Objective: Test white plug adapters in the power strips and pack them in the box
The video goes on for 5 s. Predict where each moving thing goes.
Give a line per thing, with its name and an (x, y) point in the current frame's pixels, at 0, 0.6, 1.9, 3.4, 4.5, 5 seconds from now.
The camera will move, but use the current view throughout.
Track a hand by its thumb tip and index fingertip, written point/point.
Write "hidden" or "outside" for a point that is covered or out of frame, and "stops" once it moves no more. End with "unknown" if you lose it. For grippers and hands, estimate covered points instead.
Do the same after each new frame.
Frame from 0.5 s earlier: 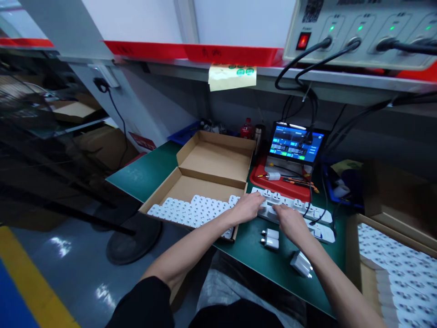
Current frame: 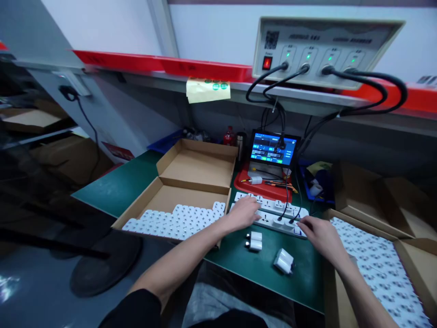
black test cable: (287, 196) (269, 189) (256, 190) stops
black test cable: (300, 200) (293, 198) (271, 194) stops
white plug adapter: (285, 258) (285, 258) (285, 258) (287, 249) (291, 224) (286, 221)
white plug adapter: (255, 245) (255, 245) (255, 245) (255, 245) (280, 221) (277, 219)
left hand: (260, 218)/(259, 213) (266, 208)/(267, 212) (272, 223)/(274, 220) (223, 200)/(220, 201) (275, 220)/(278, 219) (274, 225)/(277, 221)
right hand: (298, 222)/(300, 226) (283, 217)/(283, 220) (293, 224)/(287, 219) (287, 242)/(285, 240) (294, 228)/(288, 220) (287, 224)/(282, 217)

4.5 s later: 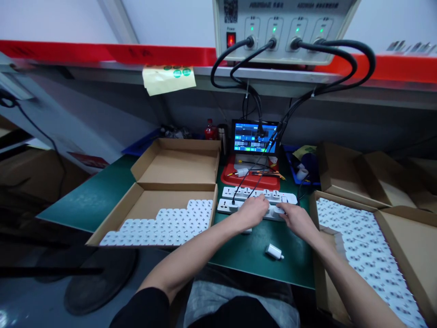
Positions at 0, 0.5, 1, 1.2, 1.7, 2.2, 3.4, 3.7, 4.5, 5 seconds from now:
black test cable: (242, 182) (242, 182) (242, 182) (242, 181) (269, 185) (270, 186) (262, 185) stops
black test cable: (257, 184) (257, 184) (261, 184) (280, 184) (287, 188) (286, 190) (285, 185) stops
white plug adapter: (235, 213) (235, 213) (235, 213) (235, 213) hidden hidden (236, 203) (229, 211) hidden hidden
white plug adapter: (274, 251) (274, 251) (274, 251) (274, 251) (274, 251) (274, 251) (274, 251) (274, 251) (262, 238) (240, 207)
left hand: (263, 210)/(266, 208) (261, 215)/(265, 210) (234, 201)/(234, 204) (241, 198)/(242, 203) (269, 204)/(267, 209) (269, 205)/(267, 209) (232, 208)/(236, 202) (238, 198)/(242, 194) (186, 194)/(183, 203) (247, 237)/(249, 232)
right hand: (282, 214)/(276, 208) (274, 212)/(270, 205) (251, 198)/(253, 201) (272, 200)/(275, 205) (280, 207)/(283, 212) (281, 208)/(283, 210) (246, 203)/(244, 197) (245, 207)/(245, 199) (262, 235)/(260, 233) (248, 206)/(245, 204)

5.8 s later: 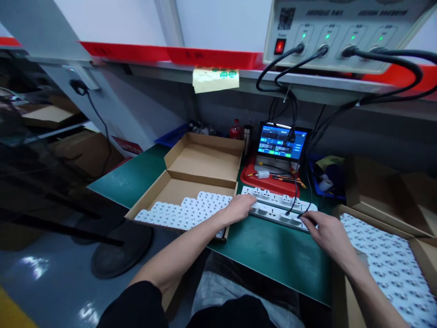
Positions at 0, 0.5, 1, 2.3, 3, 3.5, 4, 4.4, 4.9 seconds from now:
black test cable: (296, 193) (300, 193) (262, 181) (263, 187) stops
black test cable: (311, 198) (316, 195) (282, 191) (276, 191) stops
white plug adapter: (296, 221) (296, 221) hidden (298, 220) (309, 224) (225, 200) hidden hidden hidden
white plug adapter: (285, 219) (285, 219) (285, 219) (285, 219) (300, 216) (219, 197) hidden hidden hidden
left hand: (250, 208)/(254, 206) (293, 216)/(290, 216) (256, 199)/(255, 202) (254, 202)/(253, 206) (295, 215)/(299, 212) (225, 204)/(224, 192) (192, 192)/(188, 196) (352, 314)/(359, 285) outside/(406, 310)
right hand: (302, 217)/(302, 219) (303, 213)/(302, 215) (270, 206)/(268, 208) (299, 222)/(296, 215) (310, 225)/(306, 216) unknown

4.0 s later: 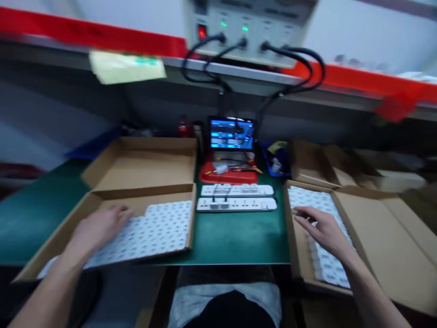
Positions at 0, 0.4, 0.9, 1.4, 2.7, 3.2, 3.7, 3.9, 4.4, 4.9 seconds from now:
row of white plug adapters: hidden (324, 265) (326, 262) (303, 246) (237, 233) (192, 181) (239, 224) (248, 233) (243, 238) (238, 238)
row of white plug adapters: hidden (337, 267) (340, 264) (321, 231) (262, 236) (263, 235) (264, 234) (265, 233) (258, 238) (253, 237)
left hand: (137, 207)/(133, 214) (302, 262)/(304, 238) (329, 284)/(332, 242) (302, 267)/(307, 228) (242, 247)/(237, 214) (223, 212)/(207, 178) (242, 240)/(226, 197) (257, 265)/(241, 208) (251, 270)/(234, 210) (244, 268)/(232, 211)
right hand: (297, 217)/(293, 212) (346, 278)/(328, 251) (332, 274)/(322, 248) (327, 245)/(319, 220) (258, 245)/(265, 218) unknown

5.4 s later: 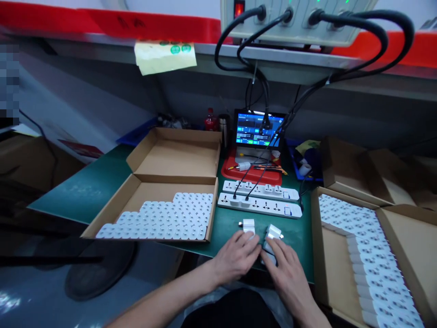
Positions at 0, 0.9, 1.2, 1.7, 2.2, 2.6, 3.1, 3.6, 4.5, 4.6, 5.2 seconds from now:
black test cable: (242, 178) (242, 178) (242, 178) (243, 177) (261, 181) (272, 181) stops
black test cable: (257, 180) (257, 180) (257, 180) (260, 178) (294, 183) (291, 184) stops
white plug adapter: (246, 204) (246, 204) (246, 204) (246, 204) hidden hidden hidden (249, 195) (168, 190) hidden hidden
white plug adapter: (234, 202) (234, 202) (234, 202) (234, 202) hidden hidden hidden (239, 197) (161, 187) hidden hidden
left hand: (254, 257)/(261, 247) (264, 207)/(268, 206) (265, 210)/(269, 207) (235, 197)/(235, 198) (261, 200)/(260, 205) (271, 201)/(269, 205) (259, 204)/(258, 197) (235, 202)/(240, 196) (167, 185)/(166, 188) (170, 187)/(167, 196) (253, 251)/(258, 242)
right hand: (272, 263)/(257, 248) (285, 208)/(279, 201) (284, 210)/(277, 204) (246, 198)/(246, 199) (285, 203)/(285, 207) (283, 204)/(283, 207) (282, 203)/(283, 204) (250, 197)/(248, 192) unknown

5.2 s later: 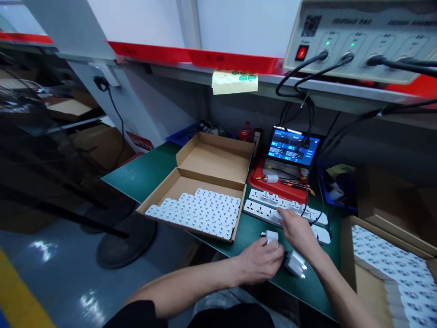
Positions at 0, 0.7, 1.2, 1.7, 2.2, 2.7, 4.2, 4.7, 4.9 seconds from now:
black test cable: (307, 196) (307, 196) (307, 196) (303, 196) (270, 188) (271, 189) (275, 191) stops
black test cable: (322, 203) (322, 203) (322, 205) (328, 204) (290, 196) stops
white plug adapter: (296, 226) (296, 226) (296, 226) (296, 226) hidden hidden (290, 221) (175, 188) hidden
white plug adapter: (308, 231) (308, 231) (308, 231) (308, 231) hidden hidden (298, 225) (178, 189) hidden
left hand: (278, 265)/(283, 258) (259, 208)/(261, 206) (268, 216)/(268, 211) (297, 217)/(296, 220) (263, 205)/(262, 207) (263, 205)/(263, 207) (303, 232)/(294, 207) (177, 184)/(177, 186) (181, 183)/(180, 190)
right hand: (282, 219)/(276, 210) (278, 217)/(272, 213) (314, 225)/(316, 230) (310, 222)/(309, 221) (276, 211)/(274, 212) (276, 209)/(275, 211) (303, 230)/(302, 216) unknown

